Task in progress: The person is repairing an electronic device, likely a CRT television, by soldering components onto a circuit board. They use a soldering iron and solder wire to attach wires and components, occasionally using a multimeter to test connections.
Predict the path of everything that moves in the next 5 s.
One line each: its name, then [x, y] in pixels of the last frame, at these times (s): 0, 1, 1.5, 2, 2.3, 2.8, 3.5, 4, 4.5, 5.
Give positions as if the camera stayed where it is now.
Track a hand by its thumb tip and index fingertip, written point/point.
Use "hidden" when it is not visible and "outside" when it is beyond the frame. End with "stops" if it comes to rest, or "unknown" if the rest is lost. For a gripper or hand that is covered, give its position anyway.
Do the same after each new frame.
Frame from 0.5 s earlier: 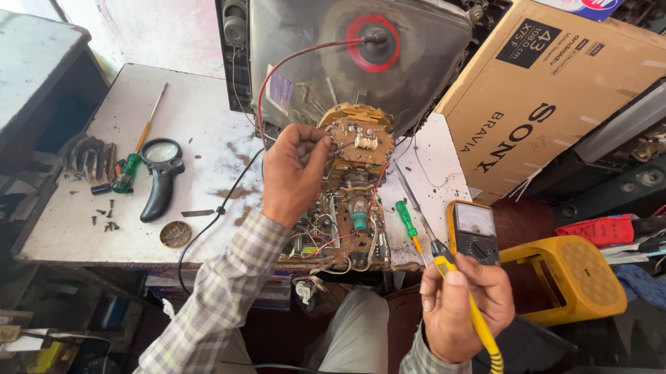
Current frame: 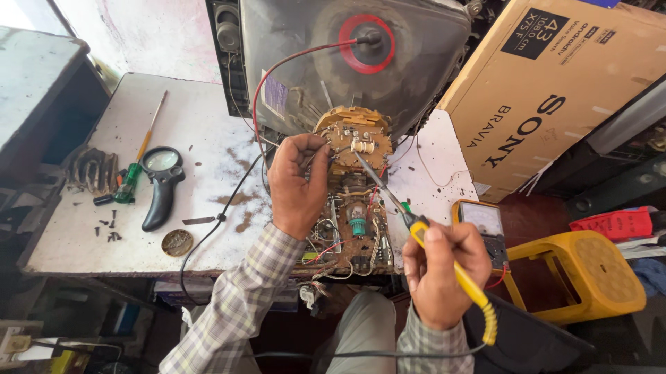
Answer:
yellow soldering iron: [419, 230] [418, 183] [415, 181] [416, 181] [414, 183] [410, 184] stops
right hand: [435, 230]/[433, 236] [431, 173]/[431, 193] [428, 172]/[430, 193] [429, 173]/[430, 193] [425, 175]/[429, 195] stops

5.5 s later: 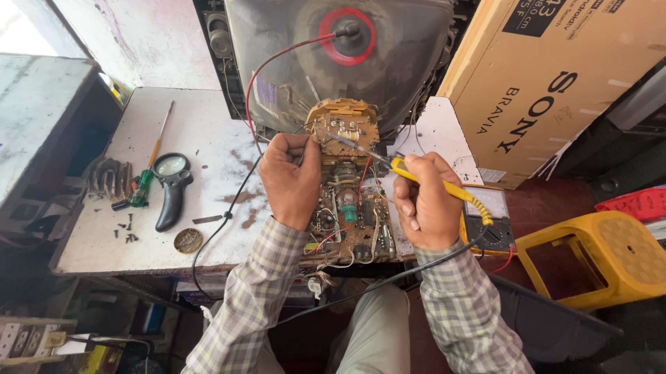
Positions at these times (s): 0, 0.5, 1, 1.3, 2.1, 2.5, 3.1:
yellow soldering iron: [401, 166] [431, 178] [497, 206] [503, 223] [96, 210] [75, 227] hidden
left hand: [314, 138]/[310, 144] [314, 137]/[310, 145] [315, 136]/[310, 145] [316, 136]/[310, 144] [195, 372]/[196, 352] [134, 370]/[114, 357] outside/[190, 363]
right hand: [415, 159]/[419, 176] [450, 171]/[449, 191] [523, 201]/[517, 210] [529, 222]/[526, 227] [92, 238]/[94, 225] [77, 255]/[63, 230] [214, 366]/[211, 354]

